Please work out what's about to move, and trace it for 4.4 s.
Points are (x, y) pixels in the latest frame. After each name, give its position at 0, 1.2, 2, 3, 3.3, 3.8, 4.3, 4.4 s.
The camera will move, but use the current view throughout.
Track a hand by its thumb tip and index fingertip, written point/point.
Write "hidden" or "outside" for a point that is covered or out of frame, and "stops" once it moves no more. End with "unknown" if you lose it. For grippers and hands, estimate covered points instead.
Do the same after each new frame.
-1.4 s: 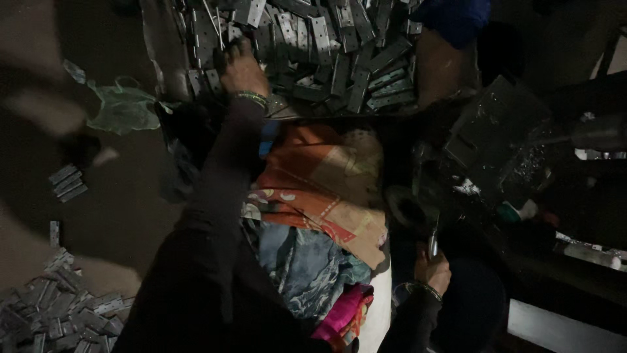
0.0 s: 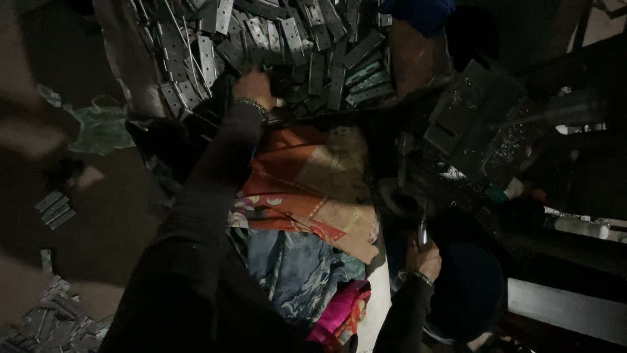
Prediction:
metal machine lever handle: (422, 235) (421, 234) (413, 236) (410, 237) (407, 234) (406, 233) (409, 235) (414, 234)
small stack of steel hinges: (266, 78) (261, 71) (452, 144) (458, 157) (462, 161) (451, 194) (461, 142) (463, 136)
left hand: (283, 106)/(264, 85) (270, 92)/(260, 85) (444, 159)/(451, 134) (432, 192)/(454, 173) (447, 175)/(463, 171) (431, 208)/(450, 206) (455, 175)/(463, 148) (452, 164)/(457, 148)
right hand: (411, 234)/(420, 237) (410, 234)/(419, 236) (404, 241)/(415, 242) (402, 240)/(411, 245) (398, 238)/(409, 242) (397, 237)/(407, 241) (403, 238)/(411, 242) (407, 240)/(415, 242)

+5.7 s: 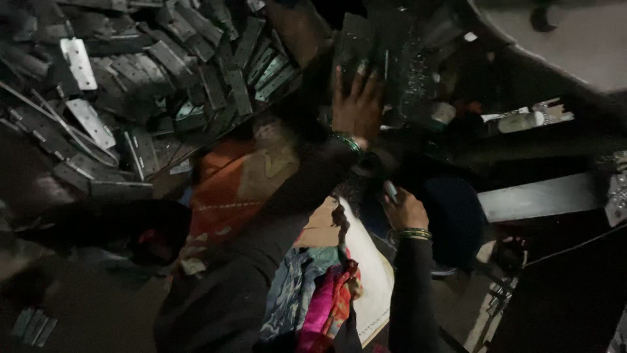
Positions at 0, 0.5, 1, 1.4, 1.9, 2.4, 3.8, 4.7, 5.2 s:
metal machine lever handle: (390, 189) (391, 190) (387, 190) (375, 192) (380, 193) (388, 189) (379, 194) (386, 189) (386, 186)
small stack of steel hinges: (376, 76) (379, 72) (379, 69) (377, 70) (379, 62) (378, 59) (379, 47) (380, 44) (374, 105)
left hand: (383, 104)/(380, 81) (382, 104)/(383, 81) (380, 96)/(382, 78) (378, 99)/(374, 92) (381, 87)/(379, 72) (378, 88)/(375, 77) (382, 80)/(374, 73) (383, 74)/(384, 47) (367, 134)/(378, 119)
right hand: (385, 201)/(394, 198) (386, 198)/(396, 195) (378, 198)/(389, 196) (368, 197)/(382, 202) (374, 201)/(388, 206) (382, 198)/(392, 197) (369, 203)/(383, 210) (380, 200)/(389, 196) (381, 192)/(393, 188)

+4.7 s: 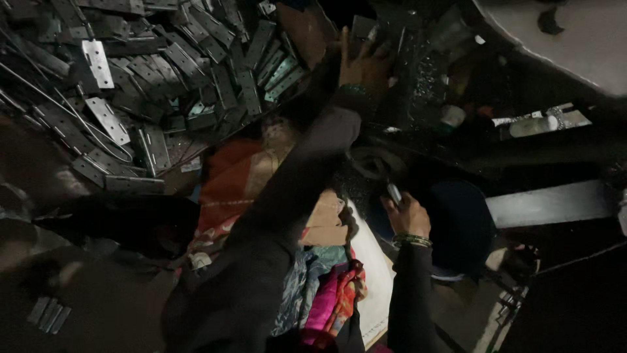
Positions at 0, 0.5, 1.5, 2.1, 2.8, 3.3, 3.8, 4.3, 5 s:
small stack of steel hinges: (390, 47) (382, 107) (381, 90) (385, 88) (386, 87) (386, 83) (387, 74) (390, 63) (396, 52)
left hand: (393, 76)/(393, 50) (375, 136)/(386, 122) (383, 119)/(387, 100) (388, 113)/(391, 92) (387, 118)/(390, 100) (388, 107)/(390, 88) (396, 99)/(394, 80) (391, 90)/(388, 79) (390, 91)/(395, 71)

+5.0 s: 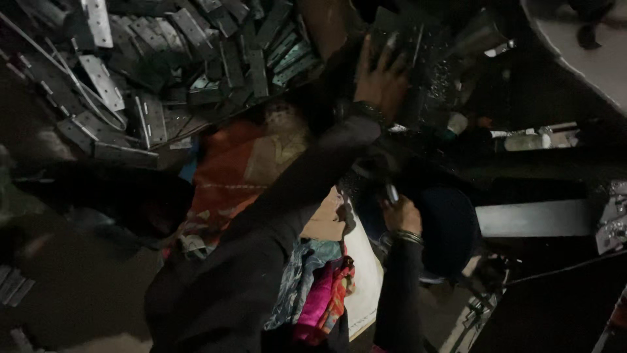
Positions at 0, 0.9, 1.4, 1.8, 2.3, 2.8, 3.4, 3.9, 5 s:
metal machine lever handle: (392, 193) (376, 195) (395, 191) (393, 187) (391, 188) (392, 189) (388, 189) stops
small stack of steel hinges: hidden hidden hidden hidden hidden hidden (144, 73) (165, 60) (176, 89)
left hand: (397, 89)/(404, 70) (392, 97)/(400, 78) (403, 80)/(403, 77) (267, 101)/(264, 98) (172, 92)/(133, 62) (167, 99)/(146, 70) (157, 86)/(145, 70) (177, 81)/(164, 60) (204, 92)/(174, 91)
right hand: (383, 200)/(395, 201) (371, 204)/(384, 209) (383, 195)/(395, 193) (382, 192)/(393, 188) (381, 192)/(393, 193) (379, 192)/(391, 195) (378, 195)/(390, 195) stops

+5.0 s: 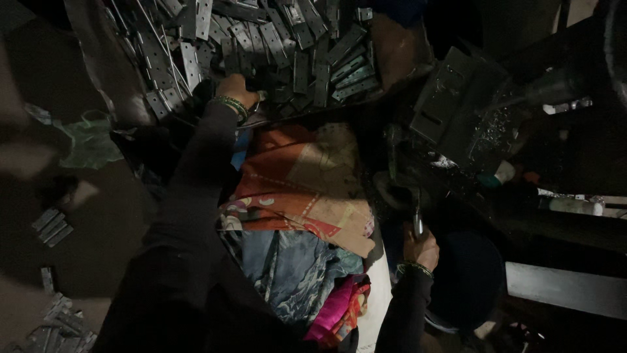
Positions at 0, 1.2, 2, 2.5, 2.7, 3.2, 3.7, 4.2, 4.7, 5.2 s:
metal machine lever handle: (418, 226) (416, 227) (431, 230) (425, 230) (411, 229) (419, 229) stops
small stack of steel hinges: (247, 86) (446, 132) (454, 122) (457, 118) (460, 110) (465, 99) (467, 96) (468, 92) (447, 134) (461, 131)
left hand: (270, 94)/(244, 88) (434, 170)/(438, 153) (449, 151)/(457, 132) (447, 145)/(451, 131) (459, 138)/(464, 114) (458, 132)/(464, 111) (461, 125)/(463, 107) (456, 124)/(462, 101) (437, 163)/(452, 152) (482, 158)/(481, 143)
right hand: (408, 225)/(416, 226) (408, 231)/(417, 231) (422, 237)/(433, 237) (416, 239)/(428, 246) (405, 231)/(418, 240) (410, 235)/(419, 242) (411, 235)/(422, 239) (406, 231)/(415, 239) (409, 227)/(419, 223) (410, 227)/(419, 226)

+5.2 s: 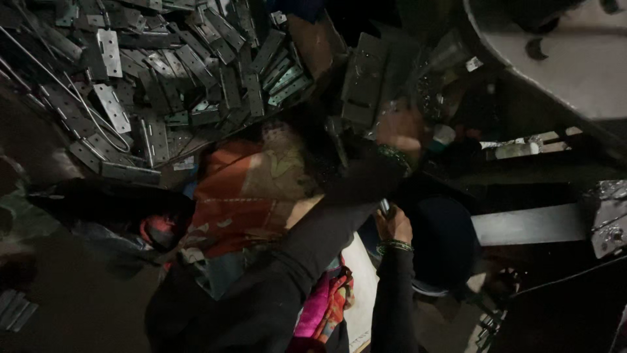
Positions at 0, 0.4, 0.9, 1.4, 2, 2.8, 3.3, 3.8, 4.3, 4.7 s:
small stack of steel hinges: (396, 108) (382, 111) (386, 99) (385, 100) (388, 90) (391, 83) (390, 79) (394, 73) hidden hidden
left hand: (420, 128)/(416, 115) (381, 134)/(383, 113) (386, 123)/(390, 98) (390, 132)/(387, 110) (388, 116)/(390, 96) (392, 112)/(390, 94) (393, 112)/(392, 92) (391, 106)/(391, 91) (384, 111)/(388, 94) (216, 127)/(197, 107)
right hand: (377, 209)/(385, 206) (377, 208)/(385, 206) (372, 212)/(385, 218) (367, 212)/(380, 218) (367, 215)/(377, 223) (382, 212)/(394, 211) (372, 215)/(384, 221) (366, 213)/(376, 221) (379, 213)/(389, 208) (374, 206)/(384, 206)

